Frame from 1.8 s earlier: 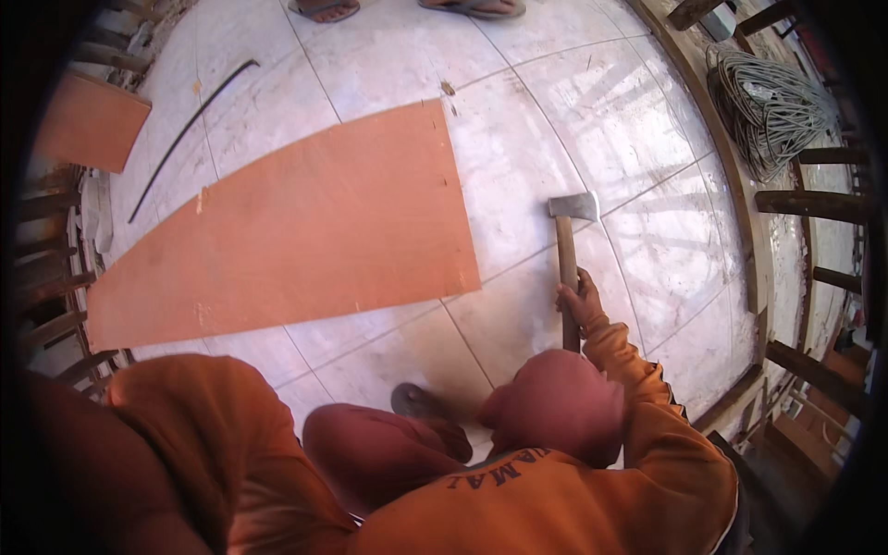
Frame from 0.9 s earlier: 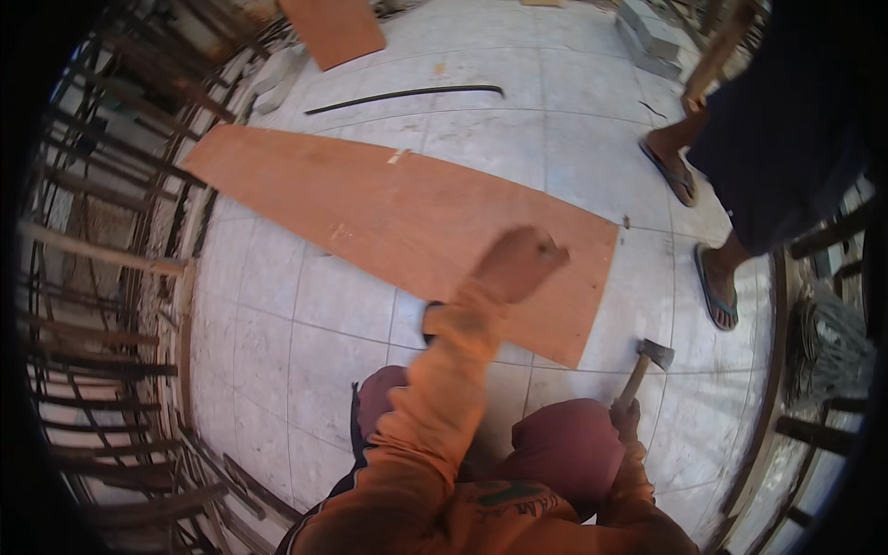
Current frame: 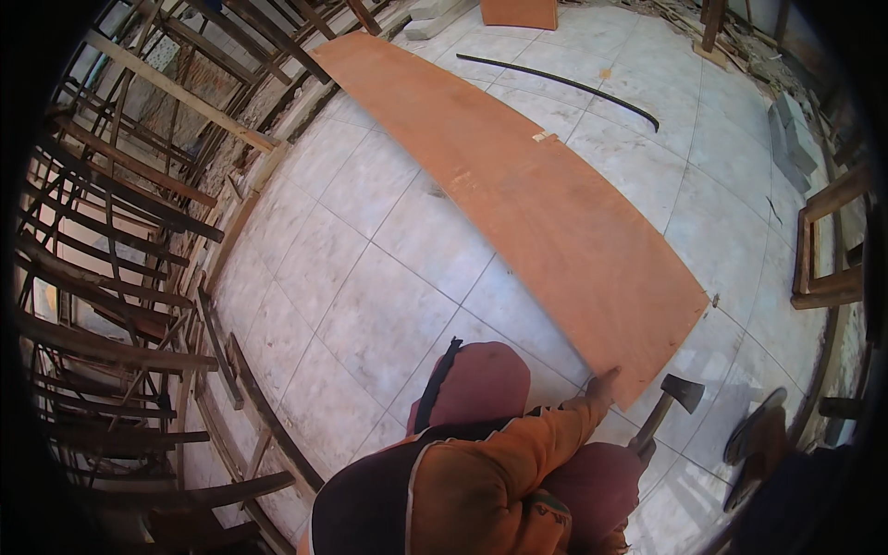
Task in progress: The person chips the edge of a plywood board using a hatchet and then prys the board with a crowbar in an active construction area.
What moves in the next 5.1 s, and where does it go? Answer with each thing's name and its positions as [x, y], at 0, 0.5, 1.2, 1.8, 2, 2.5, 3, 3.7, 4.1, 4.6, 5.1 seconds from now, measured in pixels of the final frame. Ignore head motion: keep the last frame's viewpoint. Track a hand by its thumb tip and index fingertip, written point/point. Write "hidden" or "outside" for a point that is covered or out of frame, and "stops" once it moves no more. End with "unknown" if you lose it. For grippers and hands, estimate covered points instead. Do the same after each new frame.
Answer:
long reddish plywood board: [520, 194] [518, 191] [517, 176] [507, 188] [544, 193] [548, 223] [550, 226] [548, 222] [552, 225] [550, 221] [545, 215]
wooden-handled hatchet: [655, 419] [647, 402] [642, 395] [625, 401] [651, 401] [674, 403] [663, 411] [669, 396] [649, 402] [691, 385] [706, 354]
left hand: [618, 367]/[617, 371] [612, 365]/[617, 366] [612, 362]/[619, 361] [596, 363]/[607, 360] [618, 353]/[632, 357] [614, 367]/[620, 359] [617, 371]/[620, 361] [609, 374]/[610, 364] [603, 383]/[602, 374] [620, 373]/[624, 365] [617, 370]/[619, 358]
right hand: [636, 439]/[645, 436] [628, 432]/[638, 429] [626, 426]/[642, 416] [609, 418]/[622, 416] [634, 422]/[647, 416] [656, 436]/[679, 417] [648, 442]/[671, 422] [650, 433]/[675, 409] [628, 438]/[650, 417] [673, 410]/[697, 396] [693, 382]/[713, 364]

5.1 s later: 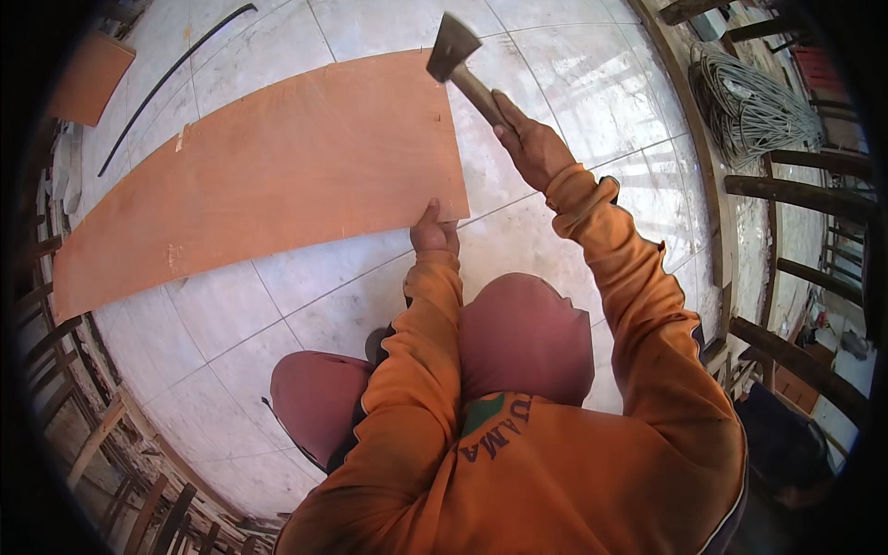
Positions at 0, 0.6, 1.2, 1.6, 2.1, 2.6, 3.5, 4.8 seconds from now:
long reddish plywood board: [253, 179] [258, 175] [254, 175] [235, 174] [243, 178] [244, 174] [251, 168] [252, 168]
wooden-handled hatchet: [479, 96] [487, 105] [479, 117] [472, 116] [453, 23] [472, 68] [481, 87] [436, 31]
right hand: [498, 131]/[499, 94] [501, 146]/[505, 109] [495, 152]/[497, 120] [489, 147]/[492, 116] [458, 52]/[469, 27] [481, 86]/[483, 64] [505, 104]/[478, 84] [458, 42]/[449, 35]

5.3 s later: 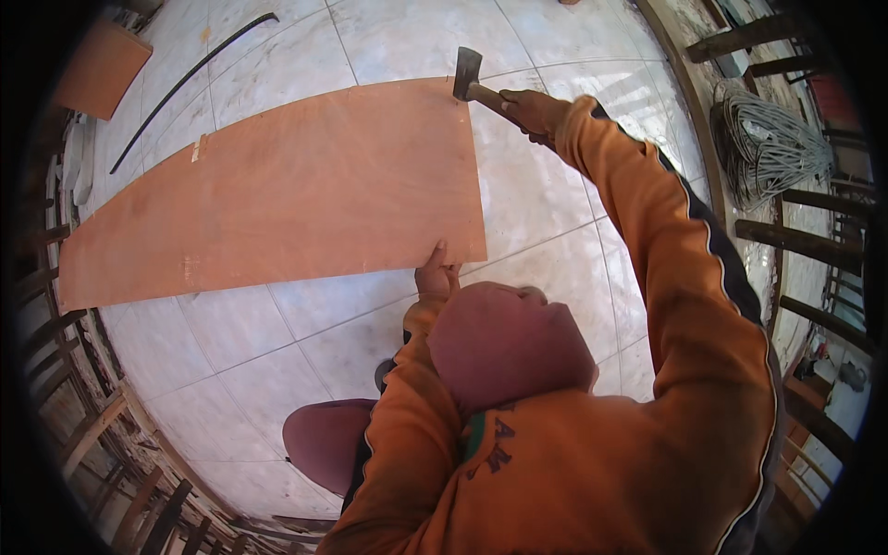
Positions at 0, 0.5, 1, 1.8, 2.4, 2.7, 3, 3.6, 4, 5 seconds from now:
long reddish plywood board: [271, 196] [273, 193] [275, 194] [266, 195] [262, 200] [261, 202] [257, 205] [258, 210] [238, 220] [185, 208]
wooden-handled hatchet: [490, 99] [489, 119] [479, 75] [479, 52] [469, 66] [469, 67] [475, 80] [472, 84] [470, 107] [326, 309]
left hand: [443, 244]/[433, 232] [442, 241]/[433, 231] [441, 240]/[431, 229] [443, 241]/[428, 222] [444, 244]/[428, 226] [444, 247]/[428, 225] [443, 246]/[424, 225] [446, 250]/[432, 231] [445, 254]/[434, 240] [396, 401]/[387, 385]
right hand: [505, 106]/[498, 96] [508, 135]/[506, 113] [482, 88]/[485, 72] [490, 79]/[496, 58] [484, 92]/[487, 72] [483, 92]/[484, 71] [491, 102]/[491, 83] [491, 100]/[492, 80] [484, 130]/[484, 111] [336, 333]/[341, 322]

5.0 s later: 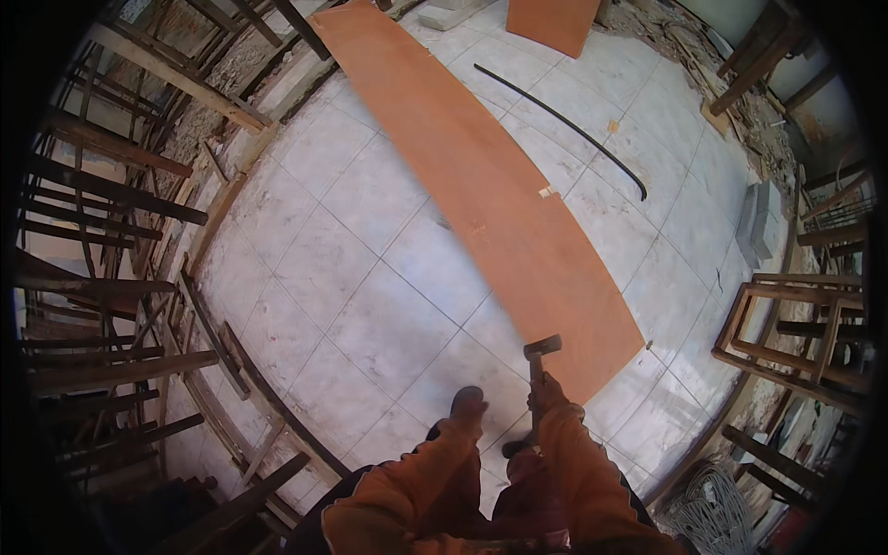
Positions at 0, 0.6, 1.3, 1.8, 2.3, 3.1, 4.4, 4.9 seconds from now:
long reddish plywood board: [488, 194] [488, 194] [488, 194] [488, 194] [488, 194] [488, 194] [488, 194] [424, 118]
wooden-handled hatchet: [537, 370] [504, 326] [407, 239] [316, 147] [268, 102] [261, 99] [274, 97] [274, 97]
left hand: [488, 417]/[486, 407] [385, 422]/[380, 417] [310, 339]/[310, 339] unknown
right hand: [531, 382]/[535, 380] [501, 357]/[505, 343] [422, 257]/[431, 249] [325, 159]/[331, 160] [275, 114]/[279, 115] [262, 120]/[274, 114] [364, 162]/[380, 158] [397, 164]/[413, 155]

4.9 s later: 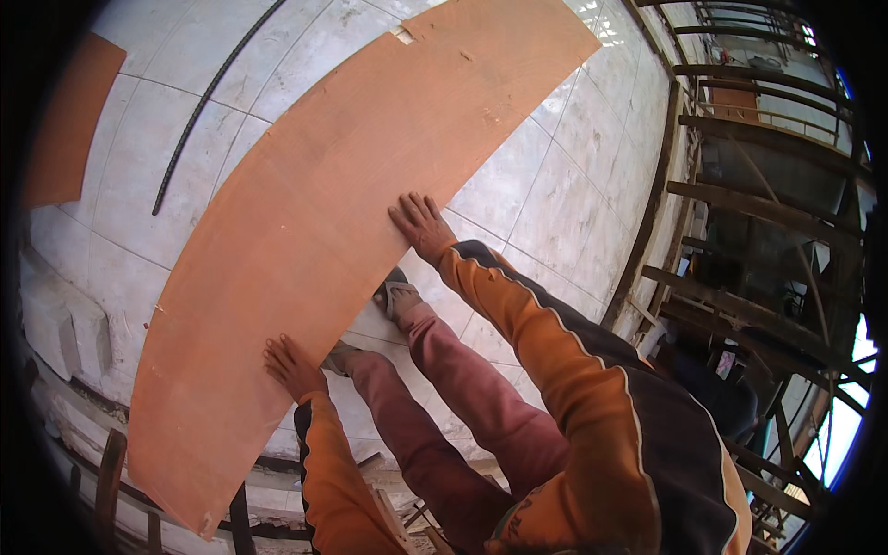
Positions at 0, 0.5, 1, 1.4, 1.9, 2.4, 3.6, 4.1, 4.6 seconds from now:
long reddish plywood board: [322, 208] [338, 181] [373, 70] [311, 210] [321, 235] [245, 280] [219, 388] stops
dark rebar crowbar: [211, 89] [211, 89] [211, 89] [211, 89] [211, 89] [211, 89] [231, 57] [242, 67] [226, 55]
left hand: [313, 365]/[281, 336] [269, 415]/[247, 368] [148, 375]/[150, 351] [193, 424]/[194, 394] [184, 365]/[185, 342] [192, 273]/[177, 259] [265, 486]/[254, 489] unknown
right hand: [411, 230]/[392, 207] [412, 219]/[399, 201] [308, 127]/[302, 118] [363, 166]/[363, 172] [337, 163]/[333, 151] [301, 130]/[301, 113] [194, 117]/[189, 117] [207, 128]/[202, 127] [200, 97]/[188, 96]

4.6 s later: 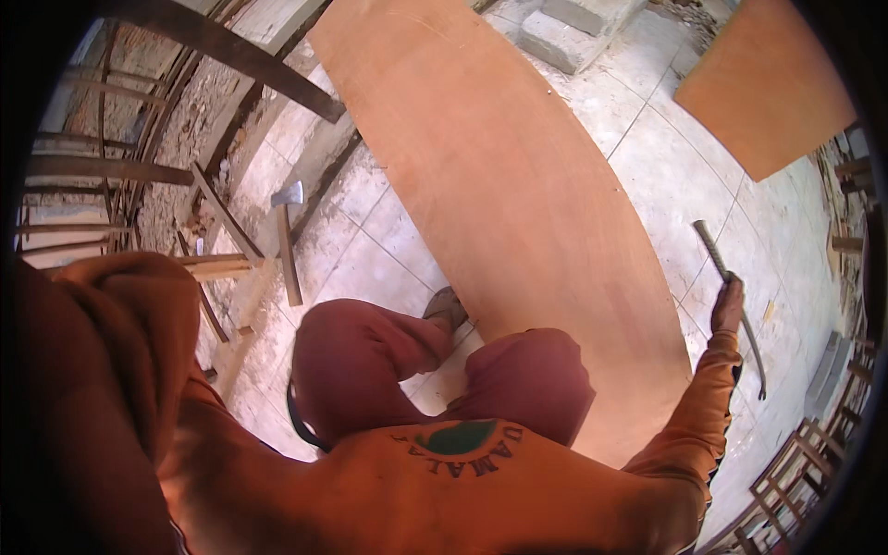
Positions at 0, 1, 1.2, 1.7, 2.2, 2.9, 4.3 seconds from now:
dark rebar crowbar: [741, 308] [834, 400] hidden hidden [790, 444] [747, 462] [675, 300]

